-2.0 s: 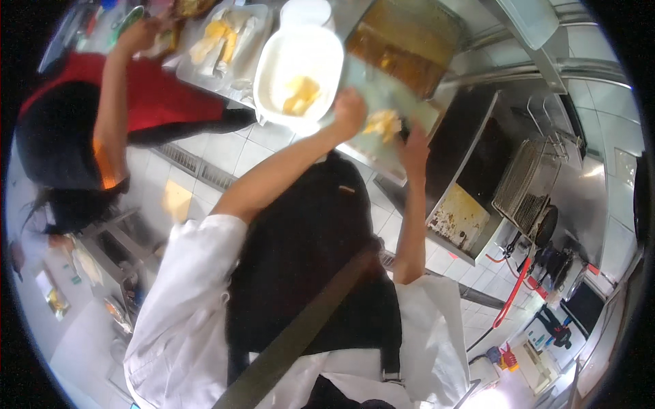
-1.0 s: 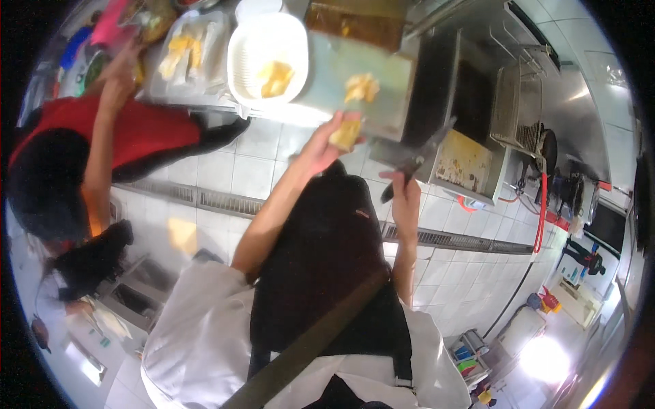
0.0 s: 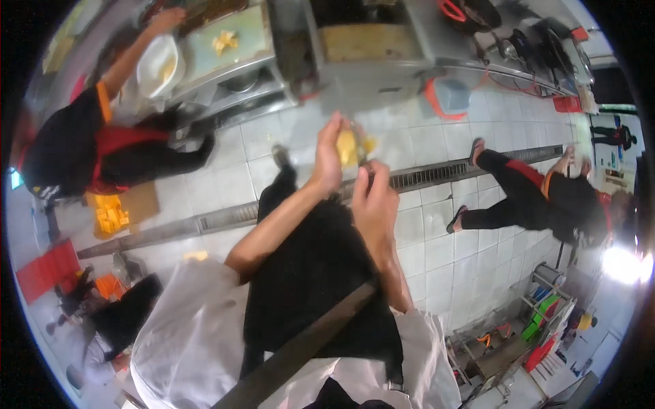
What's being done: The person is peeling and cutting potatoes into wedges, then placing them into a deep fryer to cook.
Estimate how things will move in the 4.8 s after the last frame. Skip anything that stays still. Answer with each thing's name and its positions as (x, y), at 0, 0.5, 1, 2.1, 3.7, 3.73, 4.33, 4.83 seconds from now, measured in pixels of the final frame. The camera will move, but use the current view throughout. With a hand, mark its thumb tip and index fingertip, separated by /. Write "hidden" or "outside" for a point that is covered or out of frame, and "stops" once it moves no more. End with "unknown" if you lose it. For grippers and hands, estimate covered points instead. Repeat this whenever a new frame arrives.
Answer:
black-handled kitchen knife: (362, 155) (383, 182) (402, 163) (416, 154) (262, 175) (256, 180) (153, 286) (138, 320)
yellow food chunk: (353, 146) (382, 169) (391, 167) (415, 142) (266, 170) (262, 177) (157, 286) (138, 316)
left hand: (331, 114)/(355, 128) (376, 136)/(385, 152) (367, 131)/(386, 138) (424, 141)/(406, 129) (238, 165)/(267, 149) (236, 171)/(260, 156) (150, 290)/(147, 280) (129, 321)/(129, 314)
right hand: (362, 169)/(368, 161) (384, 205)/(389, 207) (394, 191)/(389, 194) (407, 168)/(398, 166) (284, 196)/(278, 174) (276, 201)/(269, 181) (172, 297)/(180, 293) (144, 324)/(145, 321)

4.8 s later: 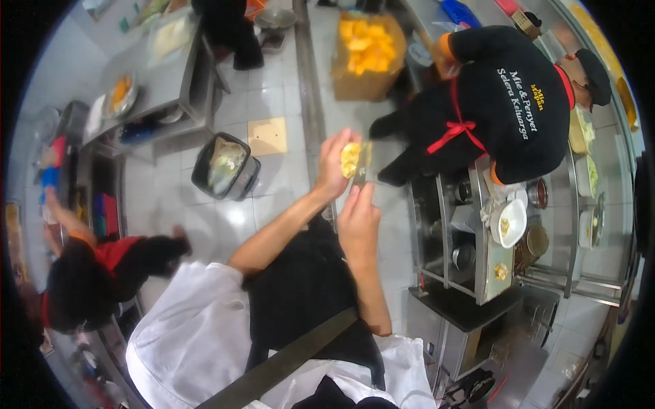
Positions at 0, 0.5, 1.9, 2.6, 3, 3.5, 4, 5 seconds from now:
black-handled kitchen knife: (361, 174) (346, 84) hidden (351, 1) outside outside outside (336, 103)
yellow food chunk: (352, 160) (336, 64) outside outside outside outside (369, 0) (345, 123)
dark-handled scissors: hidden hidden hidden hidden hidden hidden (385, 20) (248, 126)
left hand: (343, 127)/(353, 135) (316, 44)/(311, 41) outside outside/(367, 2) outside/(361, 2) outside (372, 0)/(370, 7) (345, 122)/(333, 123)
right hand: (354, 185)/(357, 189) (345, 93)/(348, 94) outside/(367, 2) (400, 8)/(404, 11) (514, 38)/(517, 42) (528, 59)/(532, 67) (381, 19)/(380, 21) (244, 129)/(241, 130)

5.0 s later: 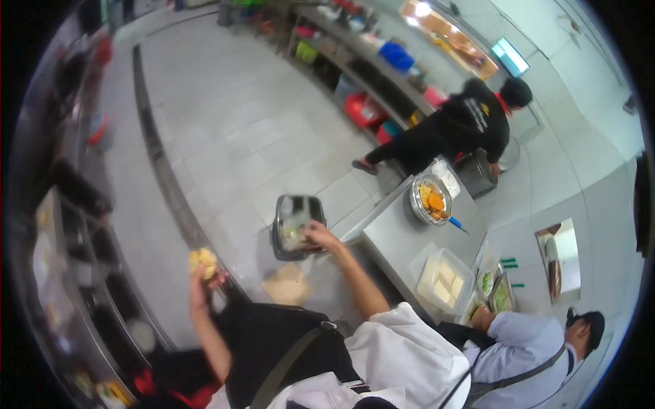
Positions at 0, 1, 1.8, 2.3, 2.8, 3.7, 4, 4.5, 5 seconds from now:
black-handled kitchen knife: (225, 284) (201, 129) (251, 50) (288, 29) (239, 21) (137, 66) (107, 110) (64, 184) (43, 245)
yellow food chunk: (203, 263) (210, 102) (257, 34) (280, 22) (235, 13) (129, 63) (99, 119) (57, 197) (49, 221)
dark-handled scissors: (300, 234) (318, 140) (366, 57) hidden hidden hidden hidden hidden hidden
left hand: (202, 260)/(215, 259) (206, 101)/(212, 107) (253, 34)/(257, 37) (279, 21)/(280, 23) (235, 13)/(227, 18) (128, 58)/(125, 73) (97, 118)/(100, 130) (54, 200)/(59, 206) (53, 240)/(50, 251)
right hand: (300, 228)/(304, 228) (316, 135)/(317, 139) (364, 55)/(366, 57) (314, 45)/(311, 49) (249, 19)/(242, 19) (138, 57)/(141, 62) (110, 99)/(113, 106) (61, 173)/(64, 183) (42, 236)/(37, 244)

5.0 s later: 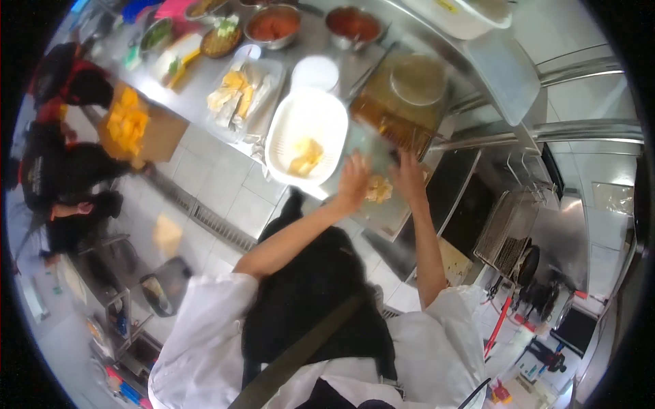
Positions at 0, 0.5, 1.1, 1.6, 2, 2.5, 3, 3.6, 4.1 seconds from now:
yellow food chunk: (353, 206) (364, 163) stops
ragged pale yellow food chunk: (378, 189) (380, 170) (274, 88) (333, 100) (366, 97) (435, 219) (466, 253) (462, 212) (458, 206)
long-handled round mesh strainer: (418, 80) (418, 80) (418, 80) (452, 113) (416, 118) (441, 223) (460, 259) (459, 221) (460, 217)
left hand: (366, 177)/(365, 158) (387, 176)/(383, 161) (276, 88)/(280, 78) (302, 102)/(303, 89) (365, 107)/(372, 87) (437, 221)/(446, 213) (470, 246)/(480, 250) (282, 220)/(279, 216) (244, 254)/(240, 247)
right hand: (392, 168)/(401, 148) (370, 180)/(381, 161) (354, 95)/(371, 107) (410, 115)/(403, 113) (409, 200)/(403, 200) (427, 307)/(423, 306) (425, 316)/(418, 315) (438, 249)/(435, 256) (446, 247)/(443, 261)

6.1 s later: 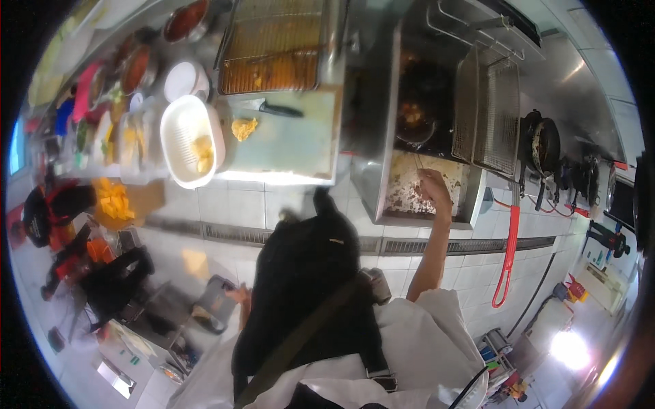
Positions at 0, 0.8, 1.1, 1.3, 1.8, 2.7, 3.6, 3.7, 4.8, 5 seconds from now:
left hand: (232, 274)/(233, 273) (214, 247)/(215, 244) (219, 252)/(213, 251) (222, 249)/(215, 247) (220, 239)/(212, 237) (220, 234)/(212, 231) stops
right hand: (415, 168)/(416, 169) (402, 158)/(401, 162) (404, 163)/(405, 171) (410, 165)/(407, 162) (408, 158)/(407, 158) (401, 162)/(402, 165) (397, 163)/(400, 161) (396, 163)/(399, 162) stops

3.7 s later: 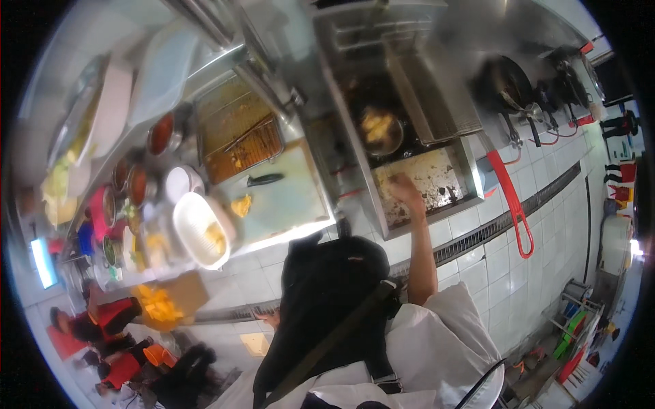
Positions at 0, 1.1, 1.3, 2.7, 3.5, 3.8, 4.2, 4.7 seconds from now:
left hand: (265, 304)/(257, 304) (265, 303)/(258, 303) (266, 302)/(259, 303) (270, 301)/(262, 302) (276, 274)/(276, 270) (313, 250)/(318, 259) (319, 241)/(325, 258) (291, 303)/(289, 299)
right hand: (386, 179)/(390, 177) (386, 175)/(393, 182) (385, 175)/(393, 181) (385, 175)/(392, 178) (390, 173)/(395, 183) (384, 173)/(390, 177) (386, 163)/(395, 173) (387, 168)/(390, 172)

